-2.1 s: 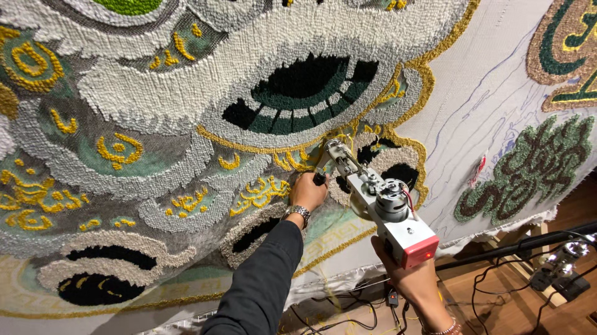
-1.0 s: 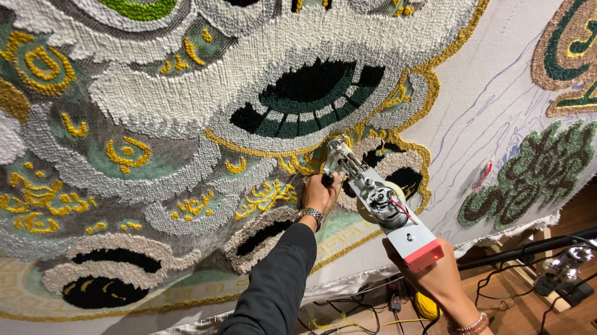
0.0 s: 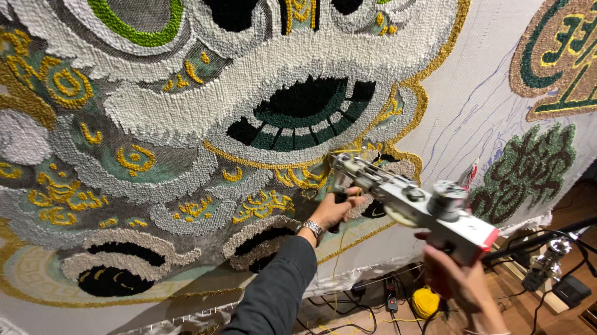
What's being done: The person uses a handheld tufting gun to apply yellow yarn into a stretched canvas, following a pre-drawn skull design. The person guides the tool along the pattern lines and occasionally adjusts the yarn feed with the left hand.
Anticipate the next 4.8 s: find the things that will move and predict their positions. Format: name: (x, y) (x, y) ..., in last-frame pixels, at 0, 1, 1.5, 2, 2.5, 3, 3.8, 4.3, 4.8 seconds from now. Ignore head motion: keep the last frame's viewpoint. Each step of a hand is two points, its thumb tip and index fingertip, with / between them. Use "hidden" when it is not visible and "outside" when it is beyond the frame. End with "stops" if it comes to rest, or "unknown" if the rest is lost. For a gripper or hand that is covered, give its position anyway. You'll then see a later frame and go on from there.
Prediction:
silver and red tufting gun: (420, 208) (423, 222) (432, 231) (429, 230) (421, 225) (426, 233) (418, 222) (398, 213) (394, 210)
left hand: (356, 202)/(361, 193) (355, 214)/(358, 217) (364, 220)/(361, 225) (354, 220)/(357, 223) (352, 216)/(352, 222) (359, 224)/(352, 231) (350, 218)/(348, 224) (345, 199)/(337, 205) (343, 191)/(333, 204)
right hand: (431, 251)/(430, 241) (439, 258)/(422, 254) (449, 270)/(432, 269) (443, 269)/(428, 271) (434, 261)/(422, 263) (444, 274)/(436, 285) (430, 259)/(427, 270) (393, 241)/(395, 252) (388, 238)/(384, 246)

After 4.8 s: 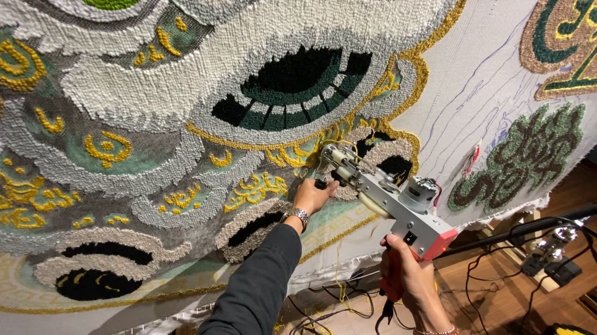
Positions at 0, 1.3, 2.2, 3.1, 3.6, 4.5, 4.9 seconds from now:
silver and red tufting gun: (395, 204) (447, 223) (427, 218) (402, 205) (395, 201) (402, 201) (435, 212)
left hand: (339, 183)/(328, 197) (376, 209)/(370, 212) (360, 212)/(360, 216) (348, 194)/(346, 197) (346, 187)/(342, 188) (347, 183)/(343, 180) (367, 200)/(367, 194)
right hand: (390, 237)/(384, 245) (469, 267)/(457, 267) (448, 258)/(438, 264) (405, 238)/(398, 238) (396, 234)/(397, 243) (402, 234)/(394, 233) (457, 252)/(445, 251)

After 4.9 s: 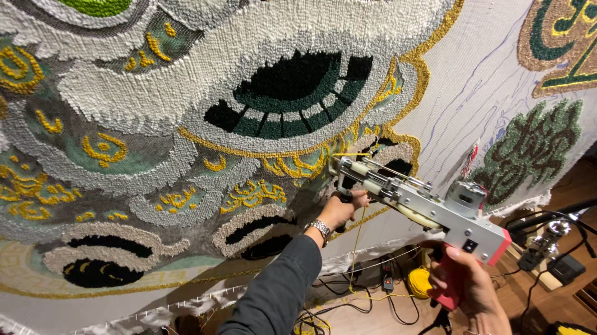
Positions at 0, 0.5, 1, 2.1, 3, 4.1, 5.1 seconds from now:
silver and red tufting gun: (432, 212) (440, 220) (423, 211) (391, 198) (432, 214) (419, 210) (396, 200)
left hand: (365, 199)/(366, 193) (372, 208)/(370, 209) (360, 205)/(359, 209) (342, 182)/(339, 182) (369, 199)/(368, 196) (360, 200)/(358, 198) (341, 196)/(336, 202)
right hand: (452, 253)/(440, 251) (460, 263)/(446, 268) (443, 250)/(416, 248) (388, 230)/(380, 236) (454, 256)/(431, 253) (437, 249)/(410, 249) (399, 237)/(381, 239)

